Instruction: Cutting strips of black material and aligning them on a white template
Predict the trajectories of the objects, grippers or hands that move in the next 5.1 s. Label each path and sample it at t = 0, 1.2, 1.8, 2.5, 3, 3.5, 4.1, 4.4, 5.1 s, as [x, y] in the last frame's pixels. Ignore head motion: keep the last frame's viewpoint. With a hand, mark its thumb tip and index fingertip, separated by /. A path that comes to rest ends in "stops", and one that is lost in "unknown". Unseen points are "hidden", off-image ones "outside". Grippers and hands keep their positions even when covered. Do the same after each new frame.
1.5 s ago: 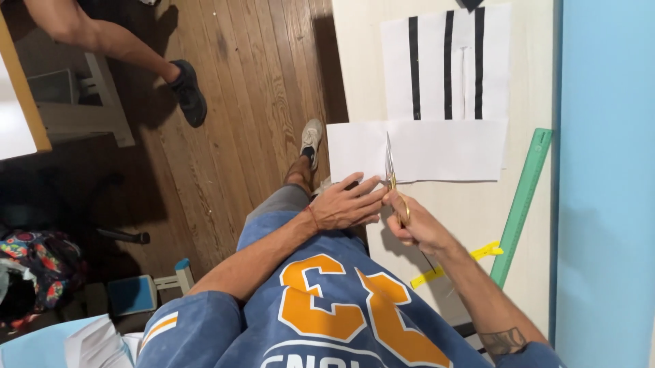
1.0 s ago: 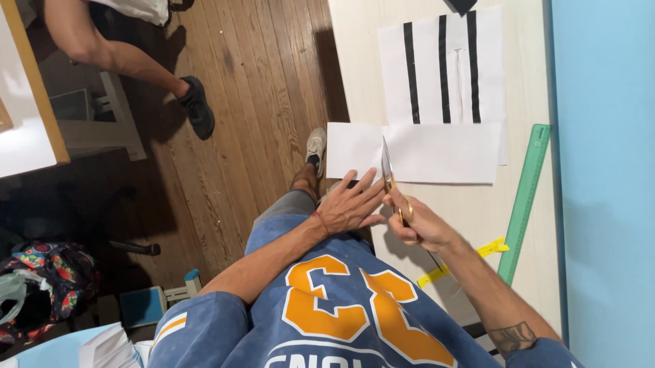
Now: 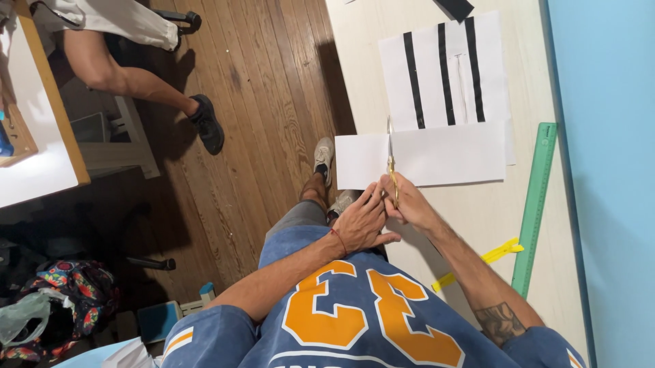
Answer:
gold-handled scissors: [391, 164] [451, 157] [439, 169] [449, 214] [462, 232] [462, 232] [460, 219] [474, 227] [480, 233]
plain white rectangular sheet: [448, 154] [448, 154] [448, 154] [448, 154] [448, 154] [448, 154] [437, 165] [439, 200] [433, 203]
small white square piece: [362, 160] [363, 163] [374, 141] [410, 211] hidden hidden hidden hidden hidden
wide black strip: [454, 8] [454, 8] [454, 8] [454, 8] [454, 8] [454, 8] [454, 8] [454, 8] outside
left hand: [404, 237]/[391, 200] [357, 159]/[338, 142] [365, 123]/[366, 115] [425, 196]/[430, 200] [459, 211]/[468, 208] [399, 166]/[412, 152] [394, 165]/[411, 156] [400, 189]/[419, 179] outside
right hand: [383, 172]/[379, 187] [423, 168]/[418, 174] [423, 195]/[441, 187] [419, 244]/[419, 233] outside unknown

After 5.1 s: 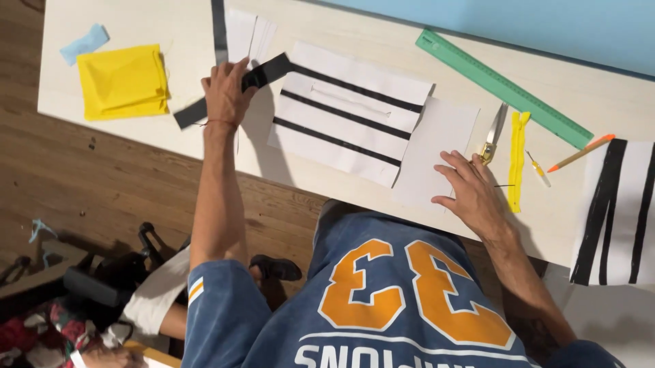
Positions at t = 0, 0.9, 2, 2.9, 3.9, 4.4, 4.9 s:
wide black strip: [233, 90] [423, 164] [429, 153] stops
left hand: [255, 87]/[248, 62] [417, 146]/[430, 112] [435, 134]/[446, 106] [440, 159]/[453, 109] [431, 180]/[448, 121] stops
right hand: [435, 200]/[437, 167] [415, 207]/[429, 181] [420, 202]/[430, 172] [422, 202]/[431, 173] [473, 170]/[488, 162] [462, 178]/[483, 165] [456, 178]/[479, 165]

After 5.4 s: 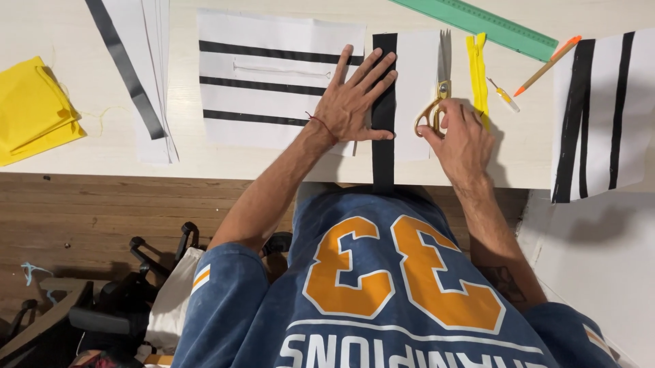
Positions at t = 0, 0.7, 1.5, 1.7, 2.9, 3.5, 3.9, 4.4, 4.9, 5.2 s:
gold-handled scissors: [442, 89] [442, 89] [444, 97] [439, 146] [395, 196] [392, 194] [394, 191] [399, 190] [409, 183] [411, 179]
wide black strip: [384, 112] [384, 112] [384, 112] [384, 112] [384, 112] [384, 112] [384, 112] [363, 104] [354, 94] [354, 94]
left hand: [398, 141]/[397, 70] [395, 142]/[397, 69] [391, 146]/[396, 70] [391, 147]/[396, 70] [394, 148]/[396, 69] [392, 149]/[394, 70] [393, 149]/[395, 71] [373, 138]/[377, 63] [398, 157]/[393, 120] [405, 158]/[402, 144]
right hand: [418, 130]/[440, 111] [418, 129]/[440, 108] [437, 138]/[454, 108] [445, 167]/[431, 149] [390, 222]/[387, 228] [382, 219]/[386, 226] [382, 214]/[388, 224] [389, 208]/[396, 224] [409, 198]/[408, 221] [409, 198]/[406, 219]

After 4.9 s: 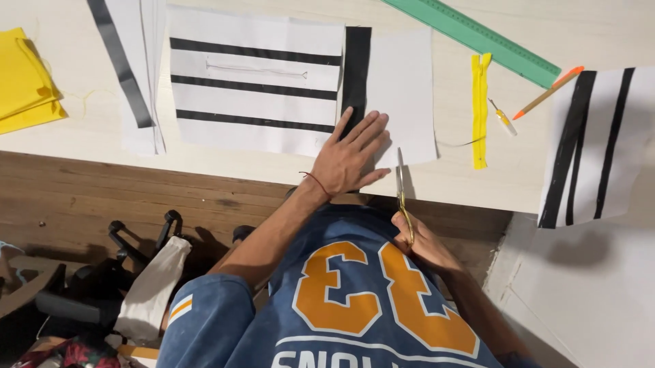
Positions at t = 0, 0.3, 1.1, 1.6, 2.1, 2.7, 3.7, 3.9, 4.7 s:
gold-handled scissors: [401, 197] [403, 194] [402, 188] [401, 181] [399, 180] [395, 174] [399, 146] [400, 138] [400, 104]
plain white rectangular sheet: [401, 95] [412, 104] [410, 98] [407, 97] [413, 104] [415, 99] [412, 98] [412, 97] [414, 90]
left hand: [393, 171]/[391, 133] [399, 172]/[398, 157] [394, 178]/[396, 174] [389, 178]/[392, 175] [399, 203]/[398, 179] [396, 196]/[393, 173] [398, 200]/[392, 175] [400, 199]/[392, 174] [400, 197]/[395, 170]
right hand: [399, 213]/[396, 235] [400, 212]/[395, 233] [397, 208]/[395, 224] [398, 200]/[394, 219] [398, 192]/[377, 217] [387, 196]/[374, 204] [392, 165]/[377, 174] [393, 156]/[382, 177] [393, 120]/[385, 142]

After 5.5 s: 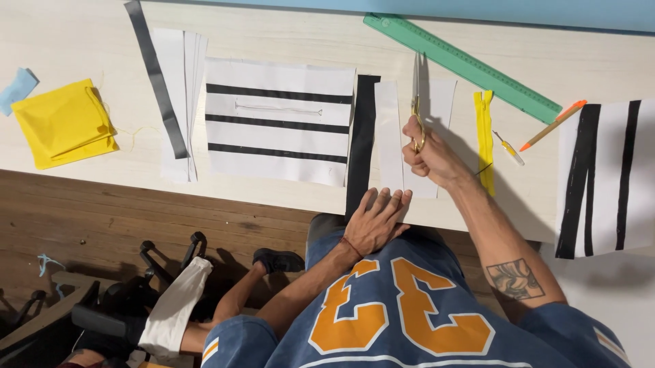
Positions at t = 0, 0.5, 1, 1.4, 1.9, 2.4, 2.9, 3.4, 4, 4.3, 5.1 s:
gold-handled scissors: [417, 106] [449, 161] [439, 101] [461, 60] [455, 58] [450, 59] [449, 60] [495, 139] [437, 256] [423, 242] [422, 230]
narrow white strip: [389, 136] [387, 143] [422, 162] [433, 154] [429, 152] [427, 149] [428, 150] [431, 154] [442, 149] [441, 146] [431, 148]
left hand: [412, 223]/[408, 197] [391, 198]/[391, 193] [409, 209]/[410, 204] [409, 205]/[414, 199] [403, 203]/[414, 197] [403, 202]/[414, 196] [416, 206]/[413, 193] [431, 180]/[424, 144] [425, 185]/[431, 125] stops
right hand: [413, 117]/[407, 139] [421, 188]/[433, 184] [407, 138]/[435, 123] [437, 100]/[458, 85] [426, 96]/[451, 74] [421, 94]/[451, 75] [420, 94]/[451, 76] [490, 162]/[469, 164] [435, 274]/[421, 279] [417, 260]/[410, 272] [410, 250]/[410, 262]

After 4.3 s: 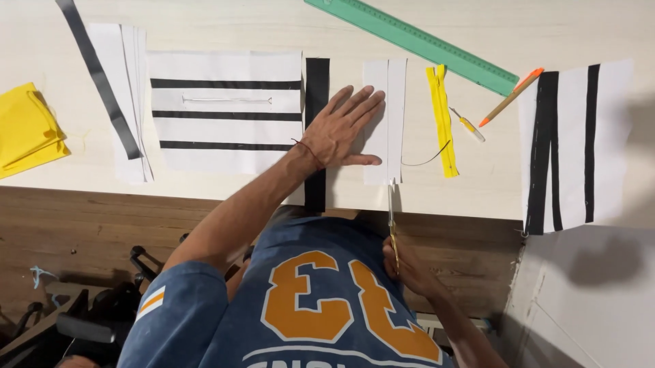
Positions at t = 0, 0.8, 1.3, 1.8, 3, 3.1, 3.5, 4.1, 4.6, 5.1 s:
gold-handled scissors: [393, 227] [392, 215] [392, 213] [393, 207] [397, 201] [397, 201] [392, 195] [388, 191] [385, 183] [385, 175]
plain white rectangular sheet: [395, 122] [395, 122] [395, 122] [395, 122] [395, 122] [395, 122] [376, 117] [368, 115] [370, 113] [368, 109]
narrow white strip: [376, 122] [367, 125] [365, 122] [363, 121] [321, 126] [322, 117] stops
left hand: [384, 167]/[385, 100] [384, 168]/[386, 102] [385, 168]/[387, 102] [385, 169]/[387, 102] [339, 154]/[334, 112] [354, 168]/[354, 135] [382, 187]/[383, 182] [378, 189]/[379, 185] [383, 198]/[385, 180] [388, 199]/[383, 175]
right hand: [386, 246]/[382, 258] [380, 236]/[381, 248] [377, 232]/[382, 244] [382, 224]/[383, 240] [391, 218]/[390, 235] [393, 218]/[390, 235] [389, 214]/[383, 233] [381, 205]/[382, 228] [380, 189]/[389, 241] [377, 192]/[375, 215]

